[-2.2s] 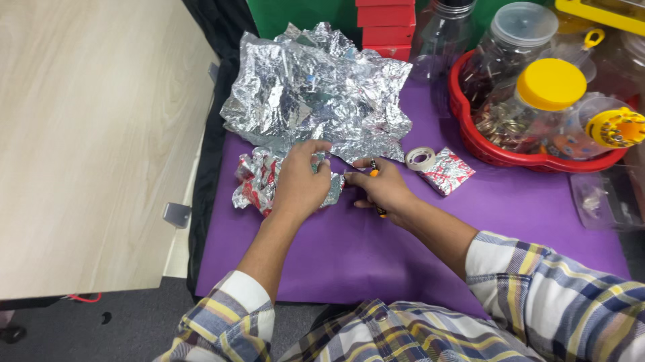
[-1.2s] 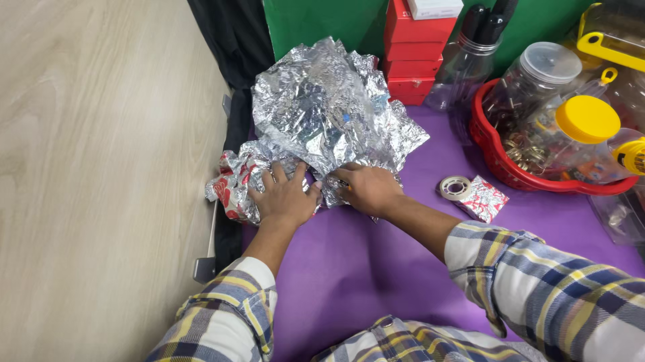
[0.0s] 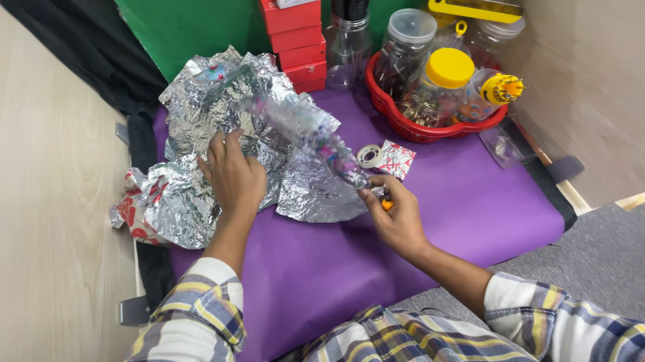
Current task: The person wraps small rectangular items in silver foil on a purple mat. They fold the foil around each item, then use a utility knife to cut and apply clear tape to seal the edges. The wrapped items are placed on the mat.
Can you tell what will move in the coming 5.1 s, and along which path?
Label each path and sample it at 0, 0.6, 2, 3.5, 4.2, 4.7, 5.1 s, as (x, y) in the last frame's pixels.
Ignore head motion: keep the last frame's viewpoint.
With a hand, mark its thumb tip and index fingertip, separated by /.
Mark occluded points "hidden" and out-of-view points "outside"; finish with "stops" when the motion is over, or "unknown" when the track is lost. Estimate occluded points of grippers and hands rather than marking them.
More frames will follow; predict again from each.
orange and black utility knife: (387, 203) (439, 158) (297, 153) (367, 59) (386, 203) (369, 215) (376, 214)
small white box: (294, 3) (294, 3) (294, 3) (322, 19) (347, 195) (333, 206) (338, 207)
small silver foil sheet with red-printed back: (317, 191) (353, 193) (172, 198) (292, 173) (336, 186) (331, 212) (336, 212)
large silver foil sheet with pink and blue print: (307, 136) (390, 101) (238, 113) (218, 126) stops
left hand: (249, 156)/(238, 129) (332, 201)/(326, 179) (150, 189)/(118, 130) (283, 190)/(259, 158) (331, 236)/(326, 218) (346, 267)/(338, 248) (346, 264)/(335, 238)
right hand: (362, 190)/(366, 183) (422, 137)/(424, 134) (280, 156)/(269, 149) (328, 51)/(352, 33) (361, 219)/(374, 200) (357, 231)/(348, 198) (355, 233)/(352, 202)

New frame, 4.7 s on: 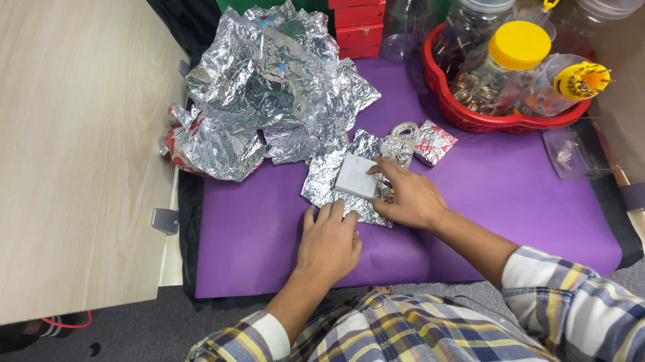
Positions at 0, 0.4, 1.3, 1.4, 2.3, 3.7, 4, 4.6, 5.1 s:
orange and black utility knife: (391, 191) (399, 191) (375, 127) (374, 128) (382, 180) hidden hidden (421, 133) (424, 158)
roll of clear tape: (405, 132) (405, 132) (405, 132) (405, 132) (405, 132) (405, 132) (405, 132) (401, 125) (382, 130)
small white box: (358, 176) (361, 177) (357, 174) (355, 175) (359, 187) (366, 189) (364, 186) (359, 188) (355, 178)
small silver foil sheet with red-printed back: (353, 179) (357, 179) (352, 180) (351, 179) (348, 188) (361, 191) (359, 189) (357, 191) (354, 186)
left hand: (356, 237)/(352, 217) (357, 234)/(352, 206) (372, 225)/(367, 186) (372, 224)/(367, 187) (359, 216)/(366, 194) (353, 195)/(357, 177) (346, 191)/(357, 177) (345, 195)/(354, 182) (370, 118)/(372, 118)
right hand: (375, 204)/(374, 169) (372, 205)/(377, 175) (373, 151)/(373, 126) (373, 150)/(375, 133) (379, 181)/(367, 158) (382, 211)/(376, 181) (379, 204)/(377, 187) (401, 136)/(410, 128) (388, 144)/(388, 139)

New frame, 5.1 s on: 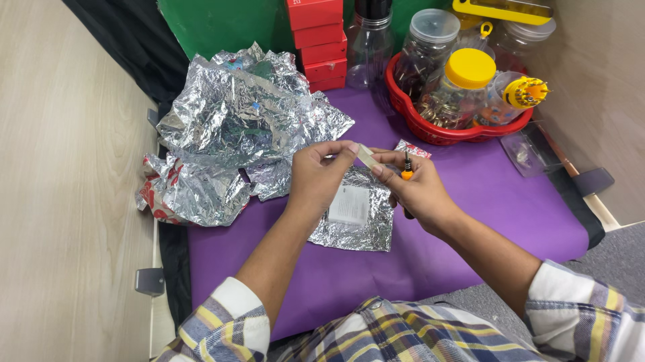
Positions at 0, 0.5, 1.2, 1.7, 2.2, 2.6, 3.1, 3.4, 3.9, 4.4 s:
orange and black utility knife: (407, 178) (401, 180) (385, 180) (372, 177) (366, 172) (361, 169) (367, 168) (369, 166) (389, 172) (395, 152)
roll of clear tape: (367, 158) (363, 161) (348, 172) (331, 161) (342, 162) (334, 164) (342, 163) hidden hidden hidden
left hand: (353, 148)/(353, 147) (355, 145)/(356, 145) (336, 144)/(335, 147) (318, 135)/(319, 139) (334, 137)/(334, 141) (324, 129)/(325, 132) (341, 136)/(344, 139) (346, 141)/(348, 144) (323, 130)/(332, 133) (326, 126)/(348, 142)
right hand: (373, 170)/(371, 164) (368, 167)/(367, 170) (353, 163)/(368, 187) (363, 171)/(353, 163) (355, 173)/(353, 165) (352, 173)/(352, 166) (354, 167)/(354, 168) (358, 167)/(360, 170) (376, 149)/(375, 156) (364, 150)/(366, 134)

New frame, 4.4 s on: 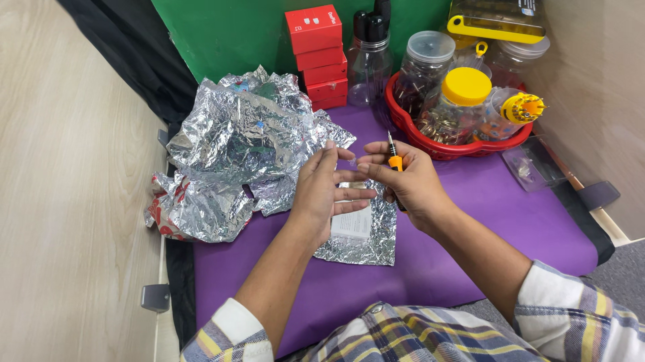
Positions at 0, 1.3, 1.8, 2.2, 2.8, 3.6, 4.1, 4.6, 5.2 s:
orange and black utility knife: (396, 167) (394, 166) (367, 166) (362, 186) (371, 203) (383, 247) (378, 248) (380, 249) (384, 250)
roll of clear tape: hidden (308, 173) (292, 189) stops
left hand: (330, 144)/(351, 158) (324, 174)/(315, 147) (351, 252)/(342, 214) (347, 238)/(344, 219) (349, 237)/(348, 202) (351, 236)/(346, 216) stops
right hand: (366, 165)/(368, 151) (366, 169)/(367, 157) (362, 182)/(357, 150) (356, 203)/(353, 164) (360, 216)/(365, 181) (358, 211)/(365, 219) (356, 211)/(360, 221) stops

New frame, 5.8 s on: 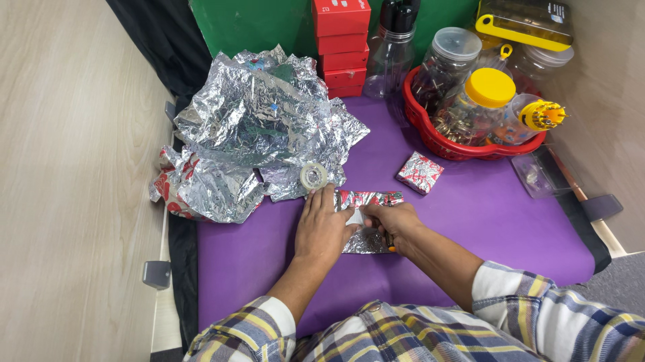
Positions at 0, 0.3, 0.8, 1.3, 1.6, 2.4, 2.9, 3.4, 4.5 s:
orange and black utility knife: (391, 244) (395, 249) (397, 251) (395, 252) (425, 222) (405, 203) (377, 219) (399, 194) (384, 191)
roll of clear tape: (313, 177) (313, 177) (313, 177) (313, 177) (313, 177) (313, 177) (313, 177) (342, 182) (353, 174)
left hand: (357, 228)/(352, 207) (358, 228)/(351, 206) (357, 228)/(351, 208) (358, 229)/(352, 208) (358, 229)/(350, 210) (355, 229)/(349, 209) (354, 228)/(342, 204) (333, 175)/(327, 140) (343, 150)/(336, 123)
right hand: (363, 207)/(370, 221) (363, 209)/(381, 228) (372, 215)/(372, 224) (370, 217)/(374, 226) (397, 204)/(407, 212) (381, 210)/(390, 186) (370, 231)/(358, 204) (365, 197)/(370, 175) (347, 175)/(352, 187)

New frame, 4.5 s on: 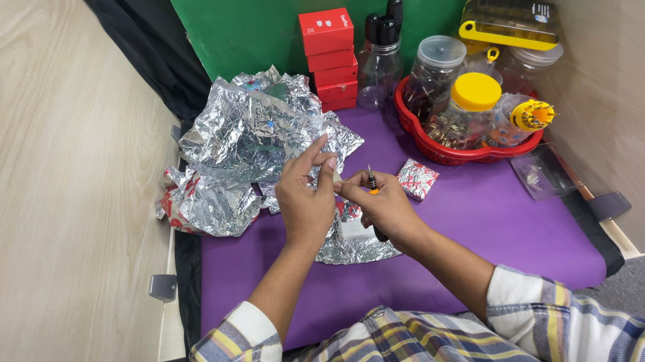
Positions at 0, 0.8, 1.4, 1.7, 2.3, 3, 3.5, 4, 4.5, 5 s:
orange and black utility knife: (376, 199) (372, 202) (370, 206) (367, 206) (368, 184) (365, 189) (366, 191) (360, 191) (347, 180) (340, 170)
roll of clear tape: (336, 183) (333, 187) (340, 206) (339, 206) (337, 199) (330, 182) (336, 183) (329, 186) (329, 184) (337, 185)
left hand: (334, 161)/(325, 136) (332, 167)/(329, 164) (329, 168)/(328, 171) (330, 167)/(326, 169) (330, 159)/(325, 161) (323, 137)/(320, 141) (326, 136)/(323, 141) (313, 136)/(310, 142) (312, 131)/(308, 140) (323, 133)/(317, 141)
right hand: (338, 185)/(345, 196) (335, 189)/(340, 201) (337, 185)/(346, 205) (334, 182)/(345, 208) (331, 181)/(342, 169) (327, 175)/(339, 187) (335, 174)/(341, 187) (346, 177)/(342, 166) (331, 181)/(329, 176) (337, 174)/(334, 173)

